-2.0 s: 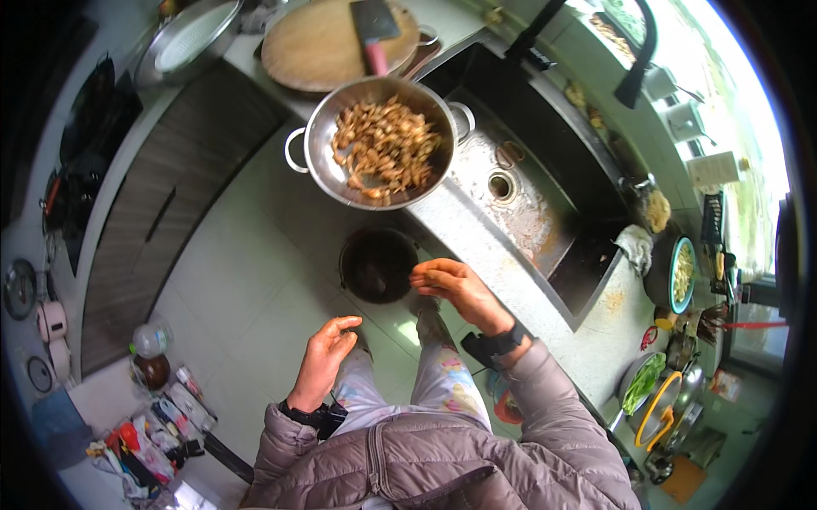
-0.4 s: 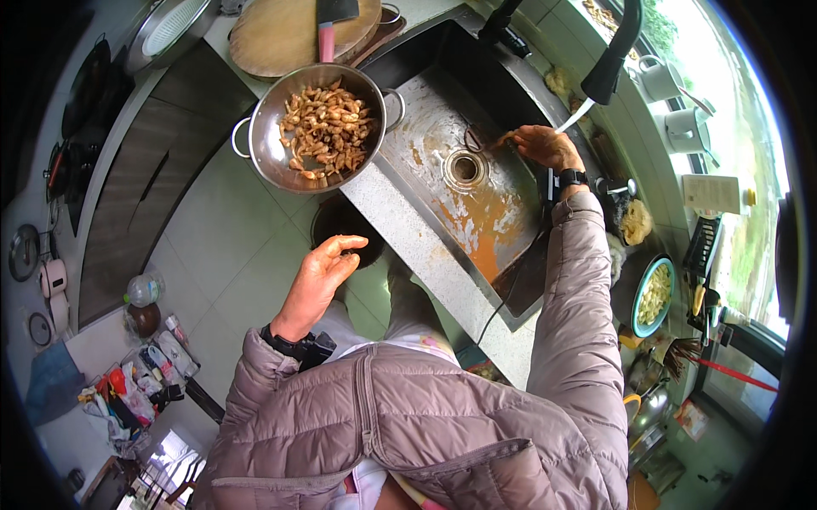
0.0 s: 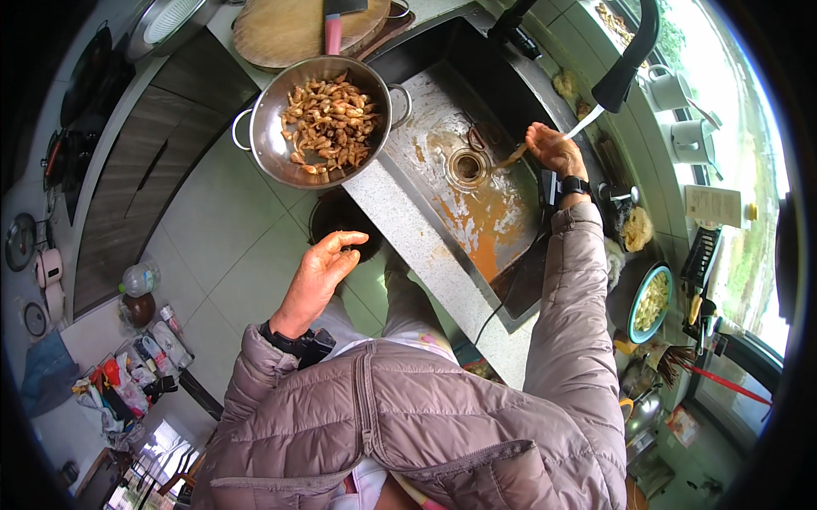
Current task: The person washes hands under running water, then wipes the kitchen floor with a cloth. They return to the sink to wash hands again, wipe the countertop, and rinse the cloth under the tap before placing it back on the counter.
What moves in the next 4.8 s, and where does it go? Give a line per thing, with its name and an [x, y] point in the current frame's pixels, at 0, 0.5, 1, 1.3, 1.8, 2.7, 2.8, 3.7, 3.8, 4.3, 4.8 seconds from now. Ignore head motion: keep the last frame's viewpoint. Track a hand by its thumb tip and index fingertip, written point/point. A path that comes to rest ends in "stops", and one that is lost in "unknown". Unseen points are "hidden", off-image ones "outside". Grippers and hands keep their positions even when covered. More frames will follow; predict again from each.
left hand: [358, 255]/[368, 240] [370, 257]/[380, 241] [447, 212]/[462, 209] [505, 131]/[517, 145] [518, 116]/[526, 132] [529, 133]/[529, 144] [532, 135]/[531, 146] [536, 141]/[536, 149] [536, 150]/[538, 155] [530, 131]/[540, 140] [516, 114]/[531, 133]
right hand: [542, 125]/[535, 126] [548, 136]/[542, 133] [549, 139]/[543, 136] [558, 138]/[547, 129] [538, 159]/[537, 149] [527, 139]/[507, 141] [534, 138]/[510, 138] [538, 140]/[518, 141] [538, 138]/[520, 145] [538, 134]/[530, 134] [527, 143]/[520, 138]

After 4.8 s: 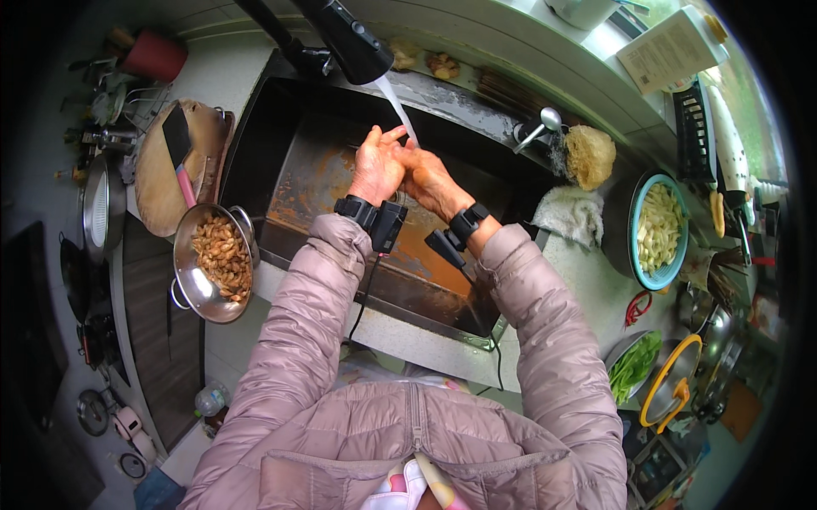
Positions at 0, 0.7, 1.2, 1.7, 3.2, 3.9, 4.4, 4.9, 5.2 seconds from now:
left hand: [373, 125]/[407, 128] [364, 117]/[401, 119] [365, 140]/[375, 140] [386, 135]/[399, 138] [410, 157]/[417, 166] [402, 154]/[409, 157] [411, 152]/[428, 157] [420, 163]/[429, 170] [407, 151]/[415, 159]
right hand: [396, 149]/[389, 149] [393, 147]/[379, 152] [405, 125]/[393, 131] [388, 122]/[379, 135] [412, 130]/[404, 131] [403, 122]/[401, 128] [423, 124]/[406, 119] [422, 125]/[406, 122] [406, 134]/[396, 130]

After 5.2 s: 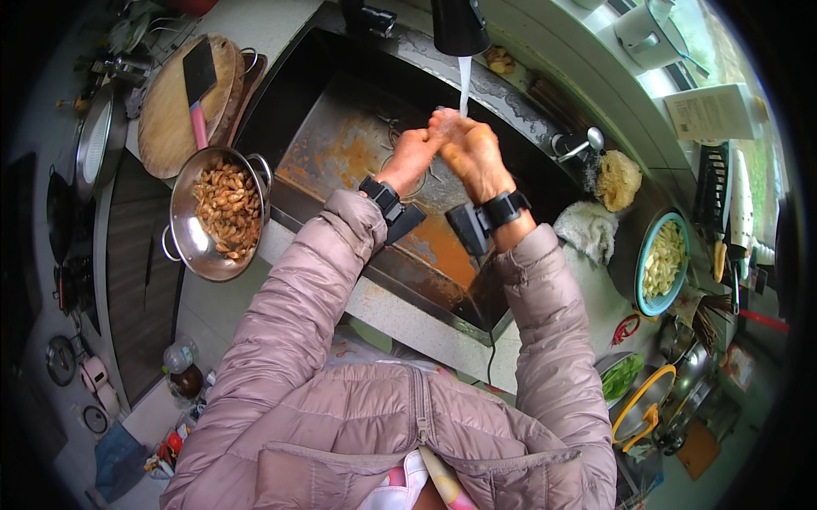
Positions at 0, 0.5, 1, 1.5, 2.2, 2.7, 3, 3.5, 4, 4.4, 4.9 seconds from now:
left hand: [446, 133]/[451, 144] [448, 133]/[454, 143] [452, 135]/[455, 141] [443, 130]/[446, 130] [419, 153]/[426, 150] [373, 202]/[380, 194] [354, 210]/[363, 200] [354, 224]/[366, 212] [330, 262]/[340, 250] [301, 283]/[316, 270] [357, 293]/[369, 270]
right hand: [448, 117]/[440, 110] [449, 127]/[439, 121] [448, 108]/[437, 106] [437, 114]/[426, 114] [445, 112]/[460, 119] [377, 49]/[386, 31] [364, 86]/[348, 84] [402, 152]/[385, 151] [405, 182]/[411, 165] [373, 271]/[352, 253] [490, 255]/[455, 229]

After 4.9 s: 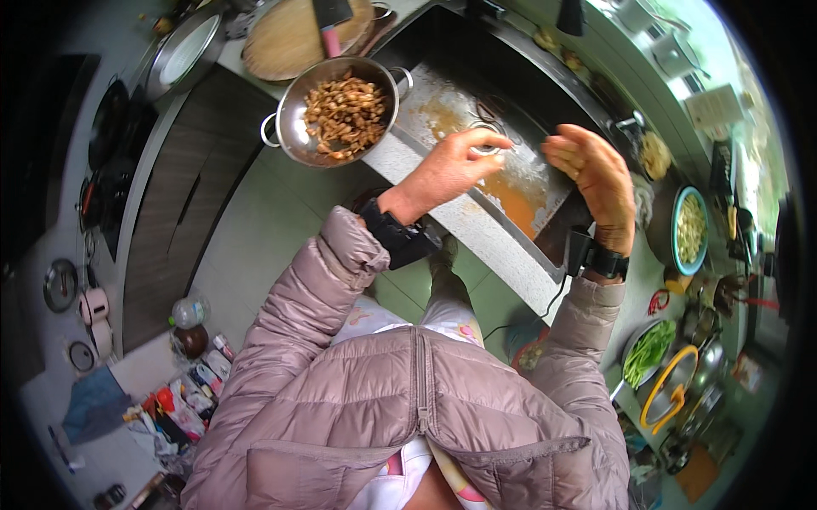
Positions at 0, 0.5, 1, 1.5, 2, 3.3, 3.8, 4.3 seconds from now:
waste bucket with wire handle: [393, 223] [393, 223] [393, 223] [393, 223] [389, 224] [368, 197] stops
left hand: [497, 163]/[503, 152] [395, 230]/[405, 216] [328, 239]/[336, 231] [338, 257]/[346, 249] [290, 252]/[298, 246] [271, 209]/[276, 209] stops
right hand: [592, 147]/[567, 132] [529, 163]/[540, 151] [374, 230]/[373, 220] [368, 224]/[369, 218] [367, 223]/[371, 216] [366, 170]/[374, 157] [360, 169]/[368, 157] [358, 168]/[363, 165]

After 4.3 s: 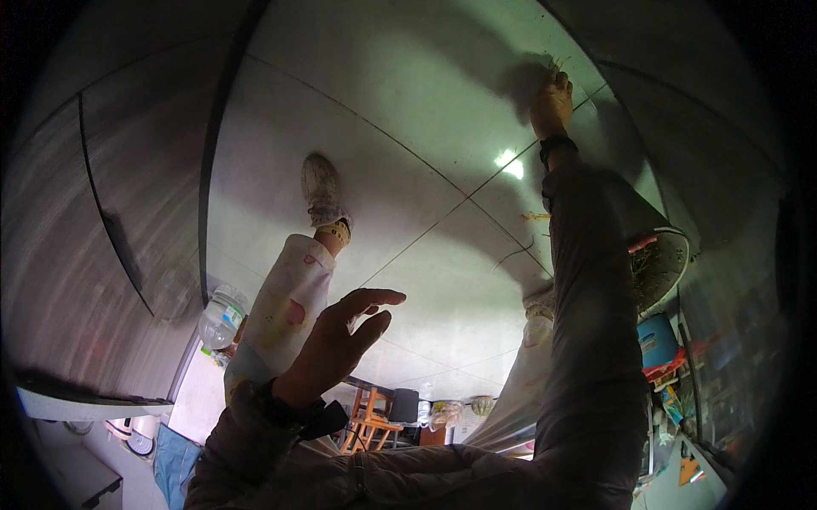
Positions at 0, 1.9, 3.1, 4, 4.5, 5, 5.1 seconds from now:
left hand: [389, 316]/[400, 299] [354, 309]/[371, 289] [401, 326]/[415, 311] [380, 324]/[394, 309] [422, 339]/[436, 323] [374, 320]/[387, 303] [365, 314]/[379, 298]
right hand: [541, 80]/[549, 72] [537, 93]/[546, 90] [559, 165]/[559, 155] [488, 183]/[489, 183] [631, 297]/[629, 286] [512, 157]/[506, 155] [526, 135]/[518, 137]

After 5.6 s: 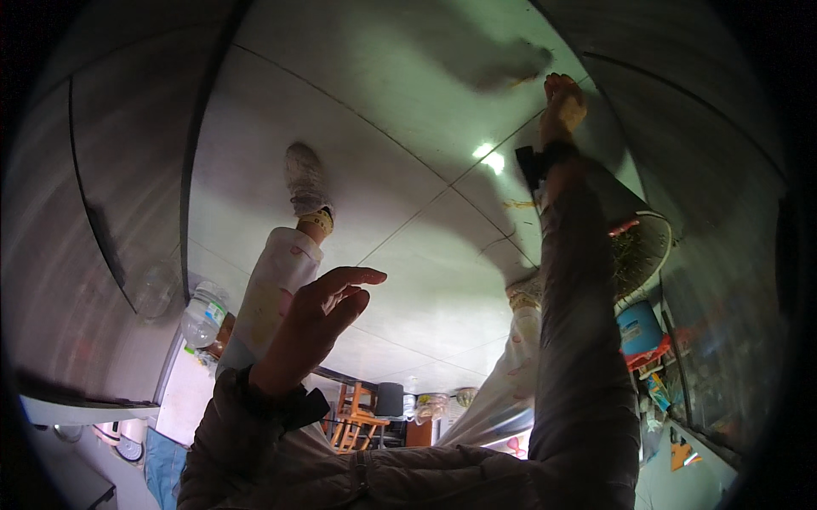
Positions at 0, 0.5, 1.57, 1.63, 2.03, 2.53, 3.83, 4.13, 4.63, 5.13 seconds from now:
waste bucket with wire handle: [632, 252] [632, 252] [632, 252] [632, 252] [632, 252] [632, 252] [632, 252] [632, 252] [622, 277] [623, 306]
left hand: [368, 295]/[380, 279] [404, 314]/[419, 298] [371, 310]/[384, 289] [377, 309]/[390, 290] [415, 318]/[428, 303] [399, 310]/[412, 292] [440, 336]/[451, 320] [511, 385]/[523, 371] [545, 450]/[555, 437] [481, 464]/[493, 448]
right hand: [566, 79]/[564, 73] [629, 262]/[639, 242] [499, 115]/[509, 82] [490, 134]/[494, 104] [626, 277]/[612, 246] [595, 92]/[583, 73] [674, 272]/[673, 266] [609, 269]/[610, 248] [603, 237]/[602, 215] [632, 291]/[628, 299]

